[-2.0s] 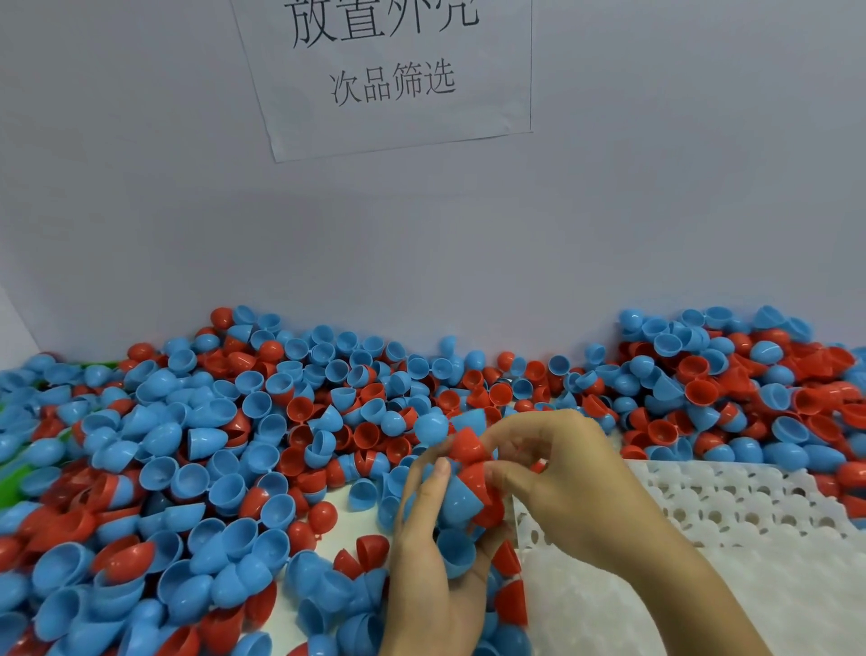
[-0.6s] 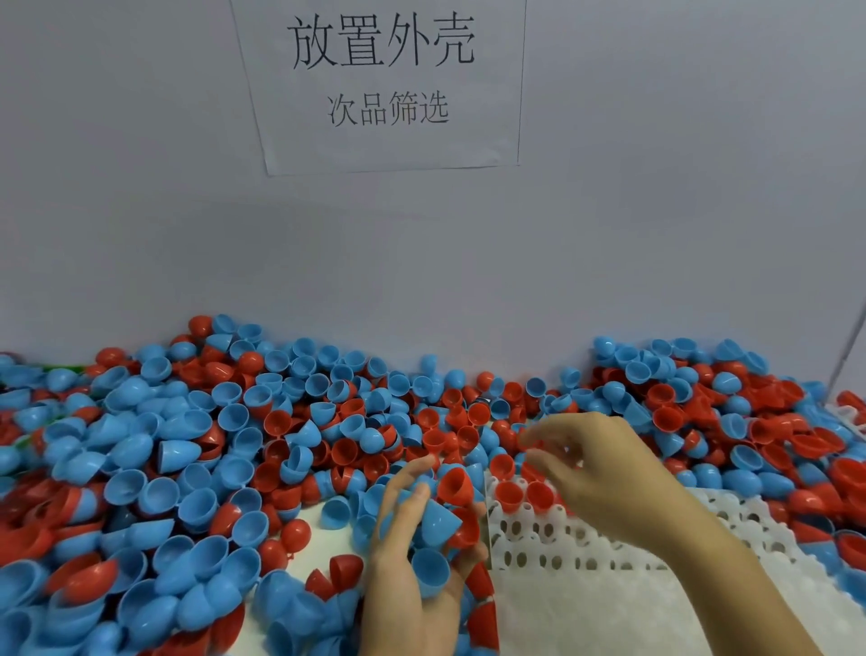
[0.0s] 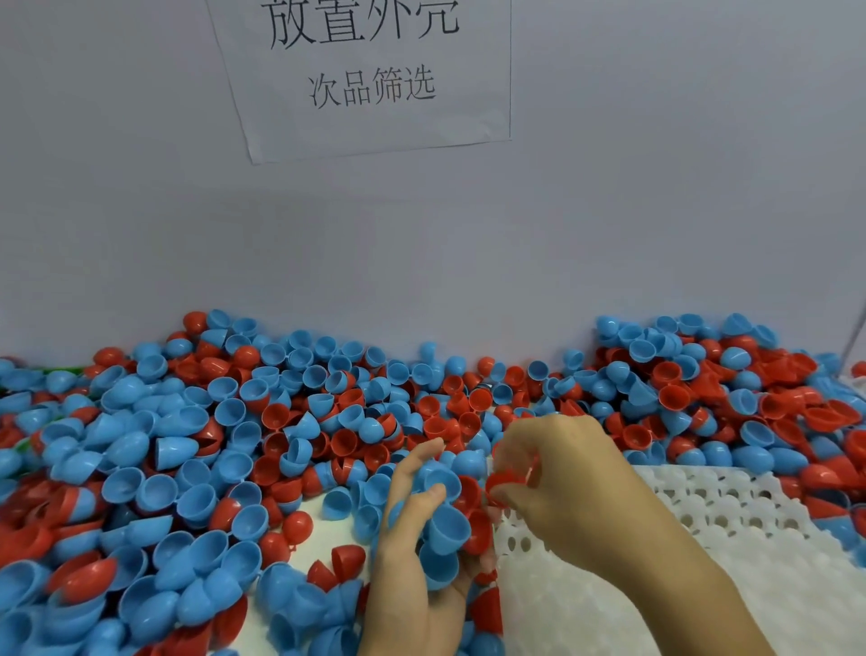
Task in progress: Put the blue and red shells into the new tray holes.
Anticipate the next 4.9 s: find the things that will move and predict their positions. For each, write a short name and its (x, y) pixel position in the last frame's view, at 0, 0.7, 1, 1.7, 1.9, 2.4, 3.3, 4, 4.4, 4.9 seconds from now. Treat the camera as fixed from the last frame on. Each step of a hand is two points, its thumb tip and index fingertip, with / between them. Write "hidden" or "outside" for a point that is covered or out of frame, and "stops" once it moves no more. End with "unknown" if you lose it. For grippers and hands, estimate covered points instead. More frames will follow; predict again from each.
handful of blue and red shells: (447, 525) (429, 527) (432, 530) (434, 526) (437, 529) (442, 535) (463, 548) (459, 553) (450, 543) (452, 542)
pair of red shells: (507, 483) (519, 476) (622, 414) (607, 477) stops
pair of blue shells: hidden hidden hidden hidden hidden hidden hidden (582, 431) (636, 470) (640, 478)
red shell: hidden (455, 525) (457, 523) (461, 523) (463, 533) (467, 534) (487, 559) (485, 557) (475, 545) (479, 543)
left hand: (463, 496)/(447, 438) (430, 497)/(435, 447) (434, 495)/(438, 445) (438, 496)/(440, 443) (445, 495)/(442, 442) (447, 490)/(458, 444) (482, 491)/(499, 490) (470, 490)/(507, 482) (452, 482)/(495, 475) (460, 482)/(471, 479)
right hand: (487, 478)/(498, 475) (523, 470)/(499, 463) (621, 416)/(616, 405) (595, 440)/(572, 420) (482, 458)/(464, 430) (506, 424)/(474, 414) (498, 422)/(499, 410) (589, 419)/(558, 400) (655, 475)/(620, 452) (658, 456)/(610, 425)

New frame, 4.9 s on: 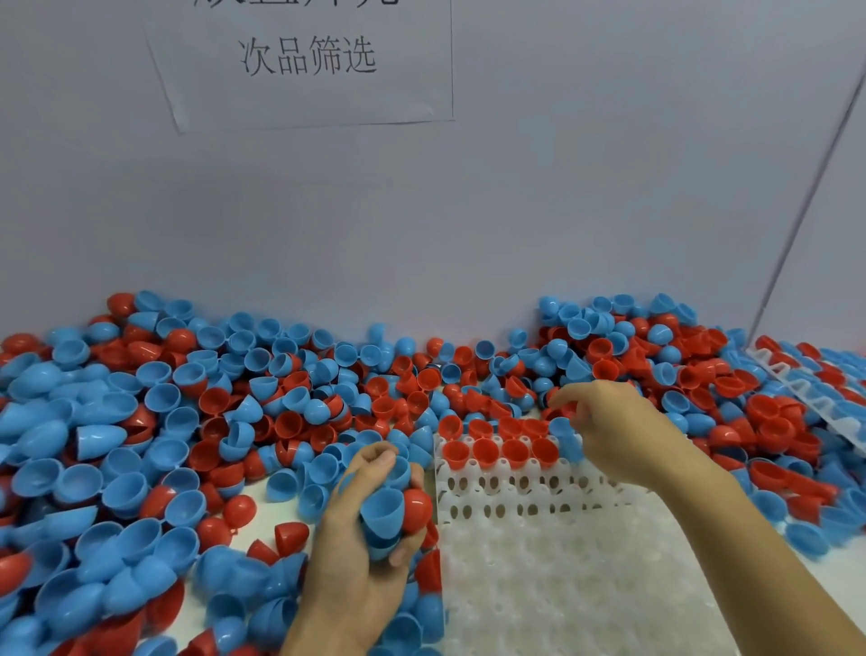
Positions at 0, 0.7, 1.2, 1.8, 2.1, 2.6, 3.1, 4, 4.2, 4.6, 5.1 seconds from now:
handful of blue and red shells: (391, 511) (390, 504) (393, 506) (395, 507) (394, 508) (393, 510) (397, 461) (410, 444) (413, 435) (410, 439) (398, 453)
pair of blue shells: hidden (413, 478) (525, 409) (594, 440) (596, 448) (601, 448) (608, 449) stops
red shell: (417, 510) (414, 500) (412, 492) (417, 492) (415, 493) (417, 496) (433, 445) (474, 395) (471, 402) hidden hidden
blue shell: hidden hidden hidden hidden hidden hidden hidden hidden (445, 419) (515, 369) (220, 277)
left hand: (399, 454)/(412, 451) (398, 439)/(414, 431) (375, 432)/(406, 427) (384, 434)/(407, 429) (384, 436)/(402, 431) (386, 438)/(408, 435) (410, 408)/(426, 408) (445, 419)/(448, 404) (449, 386)/(458, 412) (449, 389)/(458, 418) (445, 420)/(438, 453)
right hand: (589, 424)/(548, 398) (393, 488)/(404, 471) (523, 405)/(514, 393) (607, 450)/(586, 437) (614, 458)/(593, 450) (485, 423)/(468, 407) (427, 444)/(426, 427) (471, 384)/(467, 375) (462, 394)/(442, 376) (516, 360)/(491, 353) (431, 436)/(409, 371)

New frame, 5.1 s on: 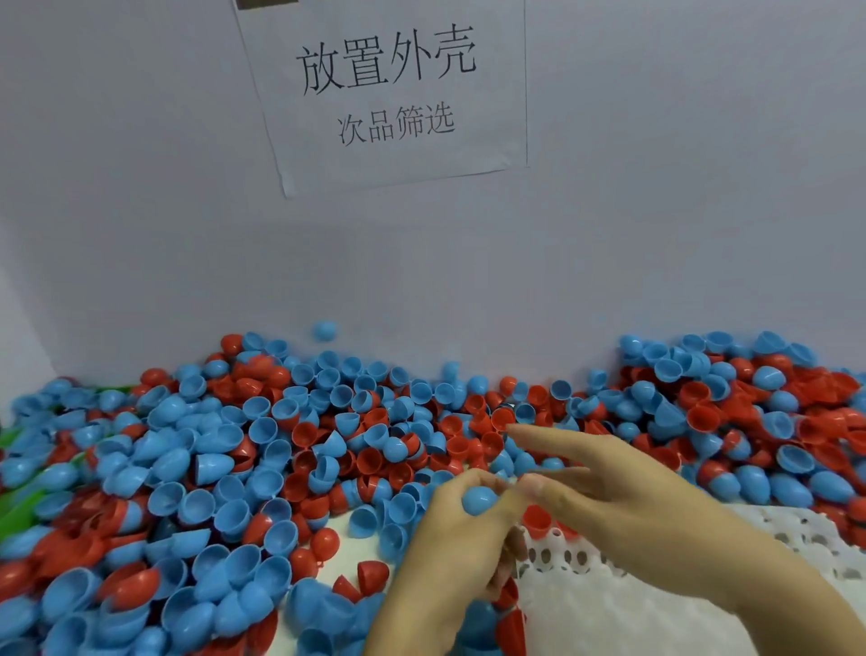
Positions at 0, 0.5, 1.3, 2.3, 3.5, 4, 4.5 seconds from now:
pair of blue shells: hidden (513, 501) (527, 473) (542, 490) (740, 513) (750, 516) (750, 516)
left hand: (527, 469)/(520, 503) (551, 549)/(522, 488) (540, 487)/(556, 413) (524, 456)/(526, 447) (472, 460)/(489, 445) (459, 467)/(480, 465) (409, 461)/(383, 380)
right hand: (519, 491)/(492, 418) (501, 489)/(502, 469) (524, 448)/(540, 501) (532, 485)/(516, 464) (730, 517)/(721, 512) (619, 564)/(588, 536) outside/(678, 618)

